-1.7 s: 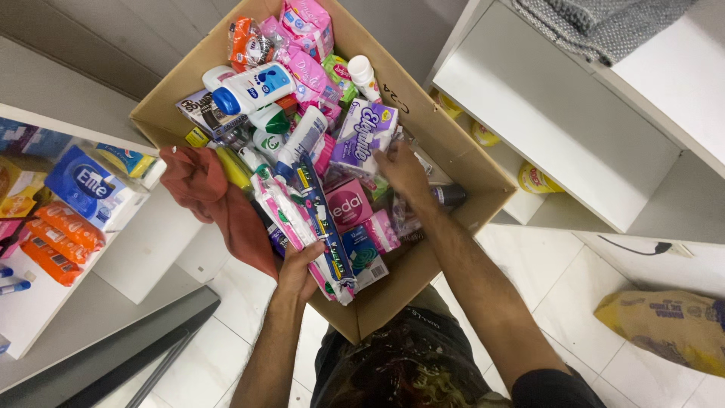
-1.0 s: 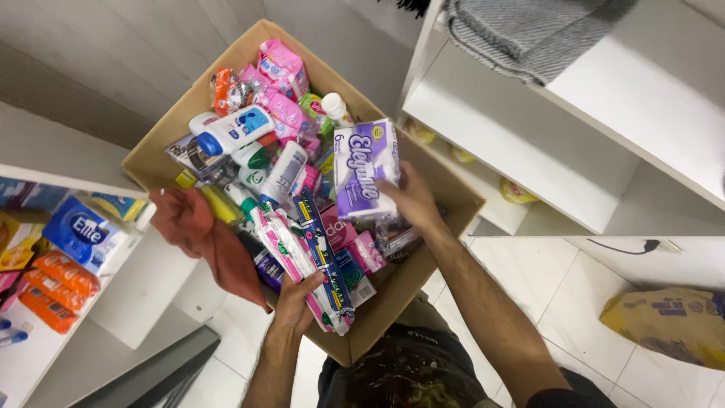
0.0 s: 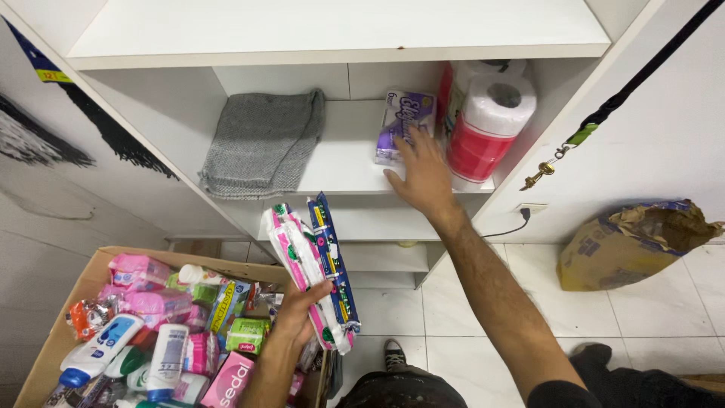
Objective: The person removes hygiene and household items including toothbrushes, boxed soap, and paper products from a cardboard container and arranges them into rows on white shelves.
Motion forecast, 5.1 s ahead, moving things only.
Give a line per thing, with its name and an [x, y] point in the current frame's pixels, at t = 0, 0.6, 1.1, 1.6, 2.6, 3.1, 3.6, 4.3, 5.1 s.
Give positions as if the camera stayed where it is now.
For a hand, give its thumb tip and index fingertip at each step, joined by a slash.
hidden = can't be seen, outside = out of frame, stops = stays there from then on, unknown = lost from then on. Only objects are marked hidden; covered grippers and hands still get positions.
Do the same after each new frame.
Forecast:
bunch of pink and blue toothbrush packs: [314, 272] [348, 152] [362, 142] [355, 139] [355, 135] [351, 135] [353, 134] [356, 148] [356, 148]
left hand: [332, 285]/[323, 254] [368, 152]/[343, 137] [380, 143]/[358, 130] [366, 127]/[337, 122] [348, 141]/[337, 144] [340, 148]/[335, 136] [338, 150]/[327, 142] [237, 342]/[227, 330] outside/[270, 393]
right hand: [391, 163]/[406, 129] [406, 157]/[399, 139] [396, 169]/[392, 145] [373, 178]/[365, 160] [359, 188]/[359, 159] [359, 183]/[358, 163] [355, 190]/[355, 162] [280, 333]/[269, 314] [270, 376]/[281, 361]

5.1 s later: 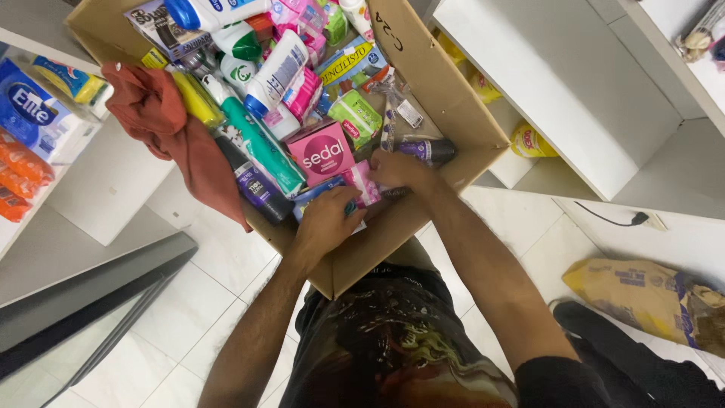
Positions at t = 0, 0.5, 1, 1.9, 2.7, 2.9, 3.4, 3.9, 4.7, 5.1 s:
cream and purple toothbrush pack: [389, 127] [368, 183] [303, 198] [385, 159] outside outside outside outside stops
small clear lilac toothbrush pack: [405, 181] [405, 181] [412, 170] [430, 140] outside outside outside outside outside outside
left hand: [362, 216]/[361, 197] [378, 170]/[365, 173] [318, 197]/[313, 193] [388, 185]/[385, 148] outside outside outside outside outside outside
right hand: [363, 180]/[372, 172] [384, 224]/[369, 201] [391, 192]/[393, 176] [429, 187]/[423, 165] [711, 171]/outside [724, 174]/outside outside outside [722, 51]/outside [710, 57]/outside

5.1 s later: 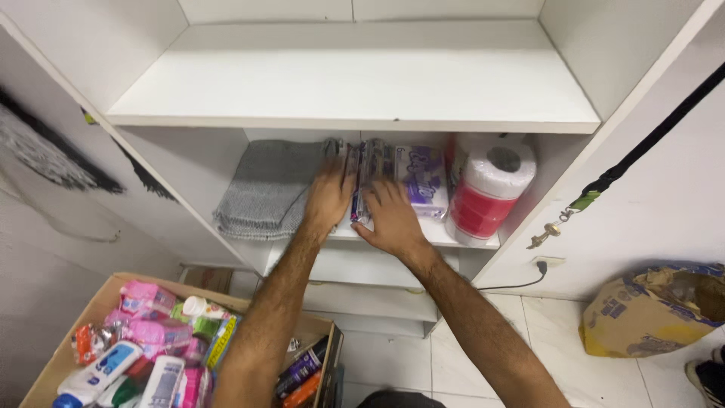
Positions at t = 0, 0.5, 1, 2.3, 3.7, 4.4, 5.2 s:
slim orange packet: [302, 390] [302, 390] [302, 388] [302, 359] [289, 356] [330, 246] [355, 156]
left hand: [354, 175]/[347, 167] [253, 318]/[253, 304] [279, 404]/[279, 397] [283, 374]/[283, 362] [293, 399]/[287, 376] [341, 284]/[328, 261] [360, 172]/[354, 175]
right hand: [354, 228]/[363, 193] [296, 333]/[289, 315] [285, 382]/[292, 375] [267, 357]/[278, 330] [278, 385]/[278, 362] [354, 274]/[358, 253] [369, 244]/[365, 223]

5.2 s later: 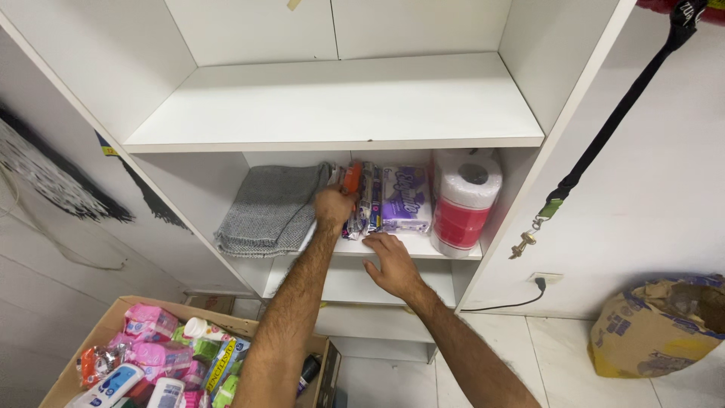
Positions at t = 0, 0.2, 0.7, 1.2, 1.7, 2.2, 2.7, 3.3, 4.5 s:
white cream tube: [205, 330] [205, 330] [205, 330] [205, 330] [205, 330] [205, 330] [205, 330] [205, 330] [197, 367]
left hand: [356, 195]/[352, 198] [357, 196]/[347, 194] [347, 212]/[341, 194] [297, 332]/[294, 317] outside outside outside outside outside/[209, 394]
right hand: [366, 262]/[362, 242] [365, 260]/[361, 241] [364, 262]/[360, 240] [314, 324]/[304, 305] outside outside outside/[233, 394] [225, 404]/[228, 384] [201, 364]/[219, 338]

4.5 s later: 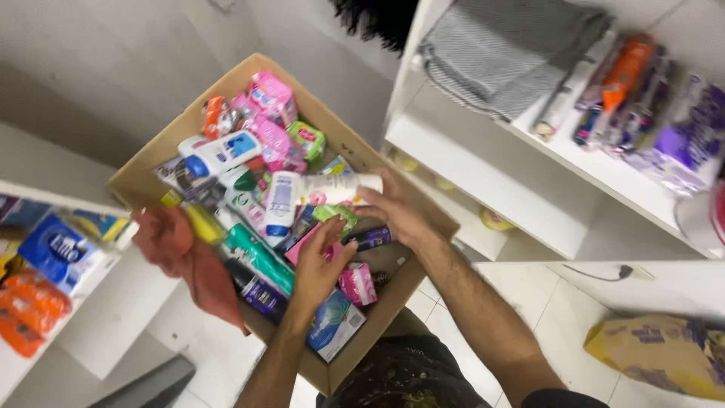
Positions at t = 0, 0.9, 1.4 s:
white cream tube: [342, 188] [536, 181] [601, 10]
left hand: [358, 248]/[345, 219] [536, 218]/[527, 174] [435, 268]/[436, 232]
right hand: [356, 191]/[368, 170] [526, 210]/[535, 171] [574, 30]/[577, 21]

